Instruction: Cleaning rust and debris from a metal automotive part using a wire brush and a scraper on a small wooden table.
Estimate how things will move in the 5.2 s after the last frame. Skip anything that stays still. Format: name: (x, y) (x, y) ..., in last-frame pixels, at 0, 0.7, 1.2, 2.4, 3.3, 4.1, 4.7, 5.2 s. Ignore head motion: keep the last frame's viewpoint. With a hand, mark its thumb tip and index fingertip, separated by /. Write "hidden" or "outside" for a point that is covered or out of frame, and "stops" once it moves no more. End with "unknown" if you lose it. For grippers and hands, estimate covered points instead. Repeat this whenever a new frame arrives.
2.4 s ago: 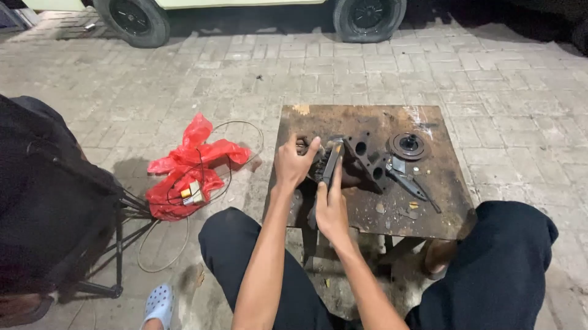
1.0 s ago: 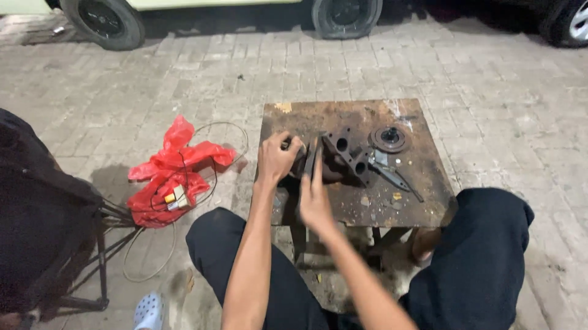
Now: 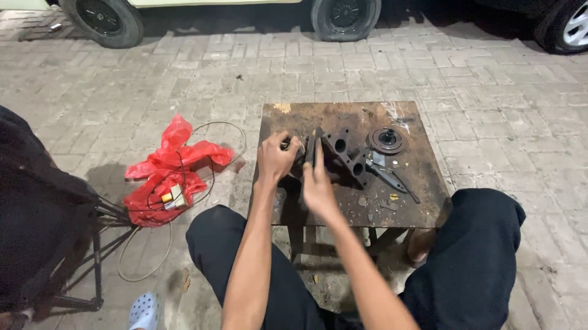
wire brush: (311, 160) (312, 151) (309, 154) (308, 161) (314, 169) (326, 188) (328, 174) (312, 152)
right hand: (306, 163)/(319, 142) (307, 153)/(318, 129) (308, 152)/(323, 135) (305, 161)/(321, 137) (309, 182)/(321, 157) (327, 223)/(339, 181) (333, 205)/(337, 177) (304, 175)/(317, 147)

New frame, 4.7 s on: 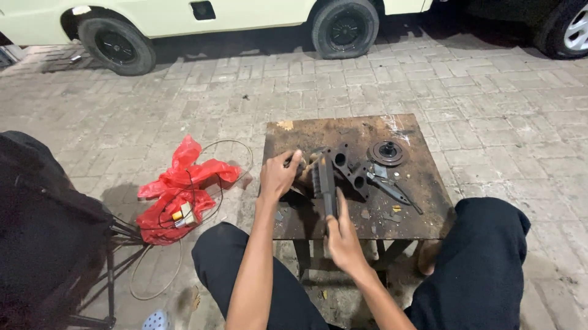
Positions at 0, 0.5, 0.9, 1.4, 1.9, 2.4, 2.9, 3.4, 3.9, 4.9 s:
wire brush: (327, 188) (311, 167) (311, 159) (312, 166) (312, 170) (312, 182) (309, 186) (312, 178) (313, 164) (310, 159)
right hand: (333, 218)/(337, 191) (304, 190)/(316, 162) (304, 178)/(315, 152) (306, 184)/(318, 159) (304, 189)/(317, 162) (303, 199)/(315, 172) (304, 205)/(315, 178) (304, 193)/(319, 167) (302, 180)/(317, 153) (301, 173)/(314, 149)

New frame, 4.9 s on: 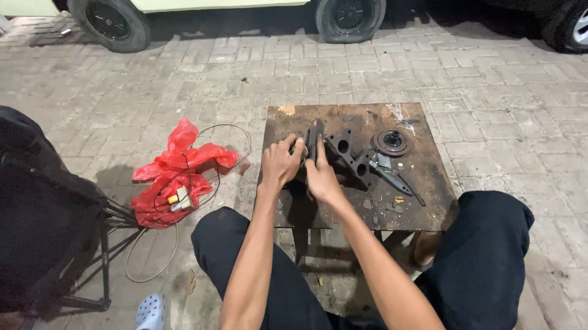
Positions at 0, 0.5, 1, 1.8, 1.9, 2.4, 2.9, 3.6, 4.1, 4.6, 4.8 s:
wire brush: (314, 148) (316, 152) (315, 156) (320, 161) (317, 145) (314, 149) (314, 150) (314, 162) (314, 161) (313, 148) (324, 164)
right hand: (304, 161)/(319, 137) (307, 169)/(320, 144) (306, 173)/(319, 144) (316, 181)/(323, 151) (310, 167)/(319, 138) (306, 174)/(316, 143) (304, 171)/(317, 141) (307, 181)/(319, 151) (307, 182)/(319, 151) (305, 176)/(316, 144) (325, 190)/(329, 157)

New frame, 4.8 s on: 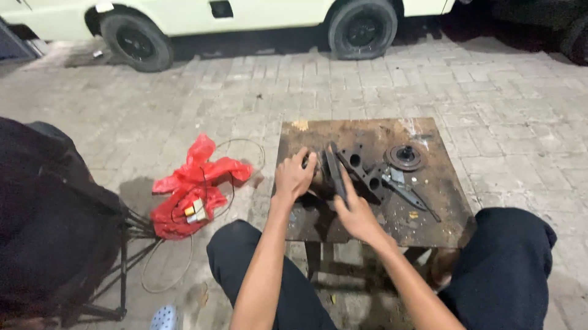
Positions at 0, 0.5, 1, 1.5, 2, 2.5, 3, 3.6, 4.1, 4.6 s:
wire brush: (336, 176) (358, 178) (357, 193) (351, 201) (343, 175) (333, 169) (326, 160) (323, 156) (318, 152) (322, 159)
left hand: (315, 155)/(308, 153) (314, 153)/(308, 152) (312, 152)/(305, 153) (316, 153)/(309, 152) (318, 154)/(296, 156) (315, 156)/(299, 159) stops
right hand: (337, 201)/(341, 170) (381, 194)/(368, 174) (378, 209)/(368, 192) (365, 221)/(358, 199) (356, 197)/(344, 173) (341, 196)/(333, 174) (339, 185)/(331, 164) (320, 174)/(320, 154) (324, 170)/(319, 152) (326, 180)/(321, 160)

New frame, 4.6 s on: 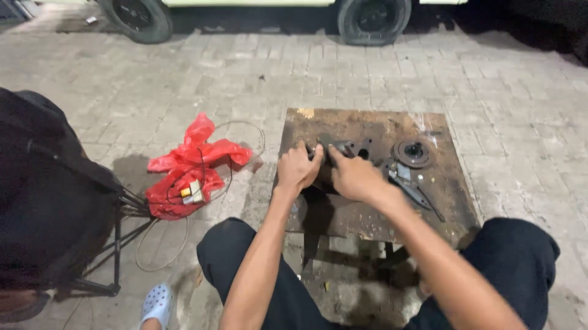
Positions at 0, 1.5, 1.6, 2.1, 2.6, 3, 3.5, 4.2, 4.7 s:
wire brush: (330, 153) (341, 169) (337, 163) (333, 155) (331, 148) (338, 166) (338, 169) (332, 149) (334, 160)
right hand: (334, 175)/(328, 154) (347, 198)/(341, 171) (335, 181)/(334, 158) (330, 179)/(331, 151) (324, 177)/(329, 146) (332, 203)/(335, 163) (331, 207)/(338, 166) (322, 183)/(327, 152) (325, 196)/(331, 160)

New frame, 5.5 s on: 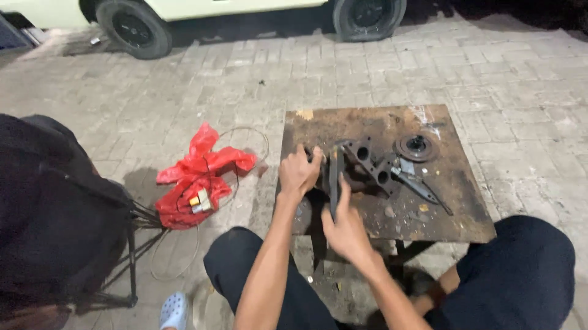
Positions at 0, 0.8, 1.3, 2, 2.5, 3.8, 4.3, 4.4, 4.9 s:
wire brush: (334, 181) (333, 173) (334, 173) (333, 151) (332, 161) (334, 152) (334, 151) (335, 166) (336, 176)
right hand: (324, 215)/(338, 180) (317, 214)/(331, 174) (317, 219)/(332, 175) (322, 189)/(333, 153) (314, 197)/(331, 156) (322, 183)/(337, 149) (323, 185)/(335, 150) (315, 203)/(333, 162) (319, 220)/(336, 176)

